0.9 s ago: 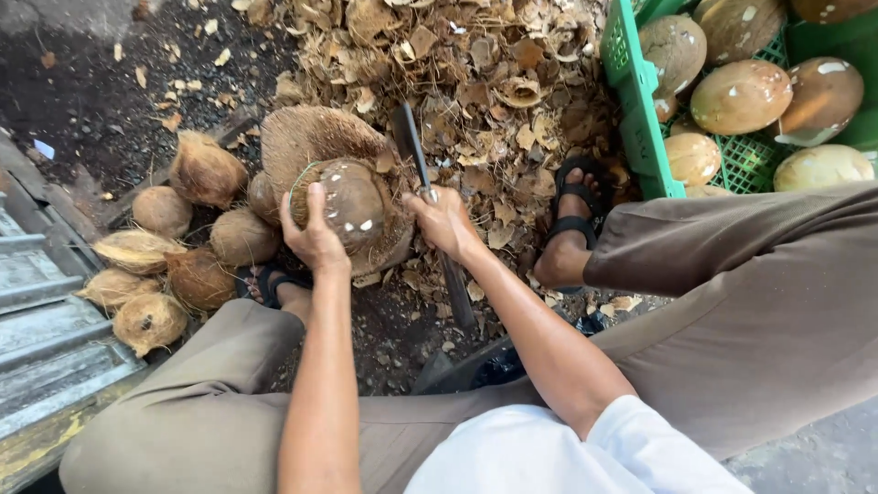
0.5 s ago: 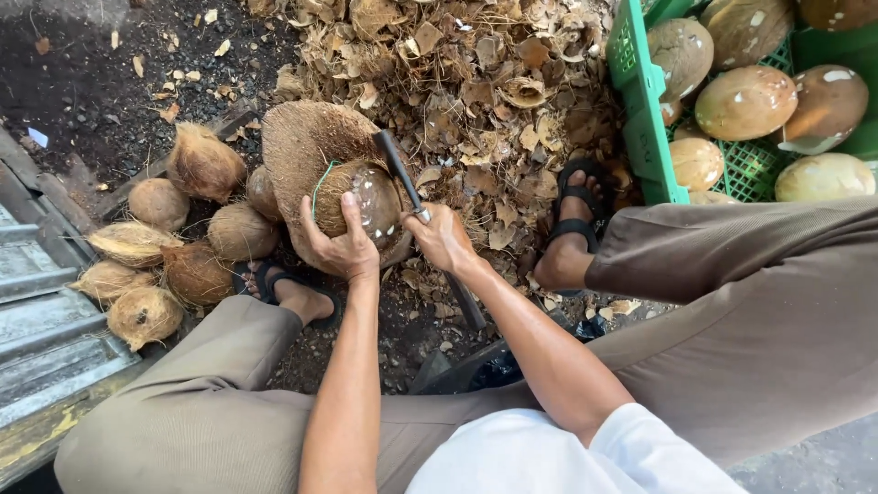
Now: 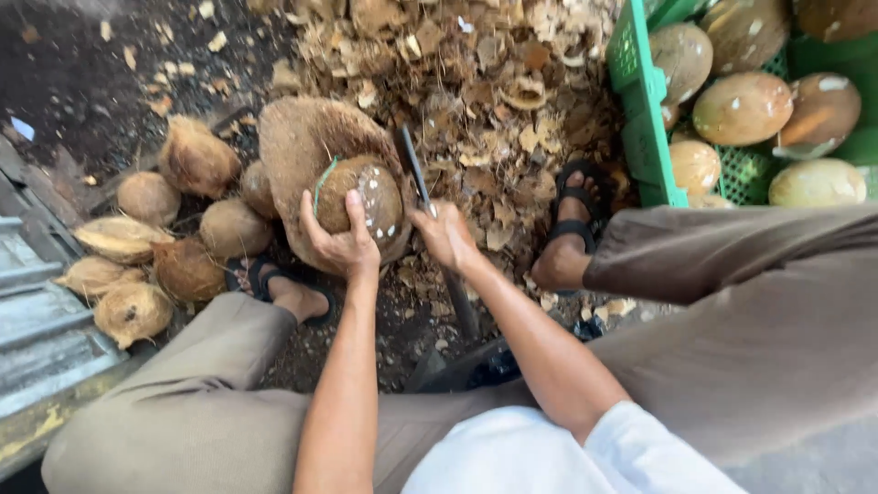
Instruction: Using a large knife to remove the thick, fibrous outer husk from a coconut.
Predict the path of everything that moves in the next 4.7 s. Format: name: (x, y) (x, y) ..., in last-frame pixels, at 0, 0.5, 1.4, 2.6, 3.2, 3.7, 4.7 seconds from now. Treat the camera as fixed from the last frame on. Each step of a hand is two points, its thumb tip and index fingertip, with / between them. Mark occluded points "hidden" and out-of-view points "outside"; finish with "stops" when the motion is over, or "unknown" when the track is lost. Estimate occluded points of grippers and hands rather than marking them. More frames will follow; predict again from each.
partly shelled brown coconut: (358, 199) (353, 196) (362, 192) (363, 207) (348, 219) (354, 218) (355, 223)
large dark metal knife: (425, 196) (419, 191) (442, 151) (415, 197) (424, 221) (424, 197) (418, 197)
left hand: (356, 196)/(310, 193) (360, 185)/(305, 176) (345, 166)/(322, 164) (358, 190)/(324, 199) (320, 200)/(300, 205) (332, 201)/(302, 211) (328, 205)/(305, 206)
right hand: (413, 223)/(423, 238) (411, 216)/(417, 232) (413, 177)/(420, 206) (405, 218)/(417, 237) (415, 235)/(420, 251) (404, 217)/(412, 238) (418, 215)/(424, 216)

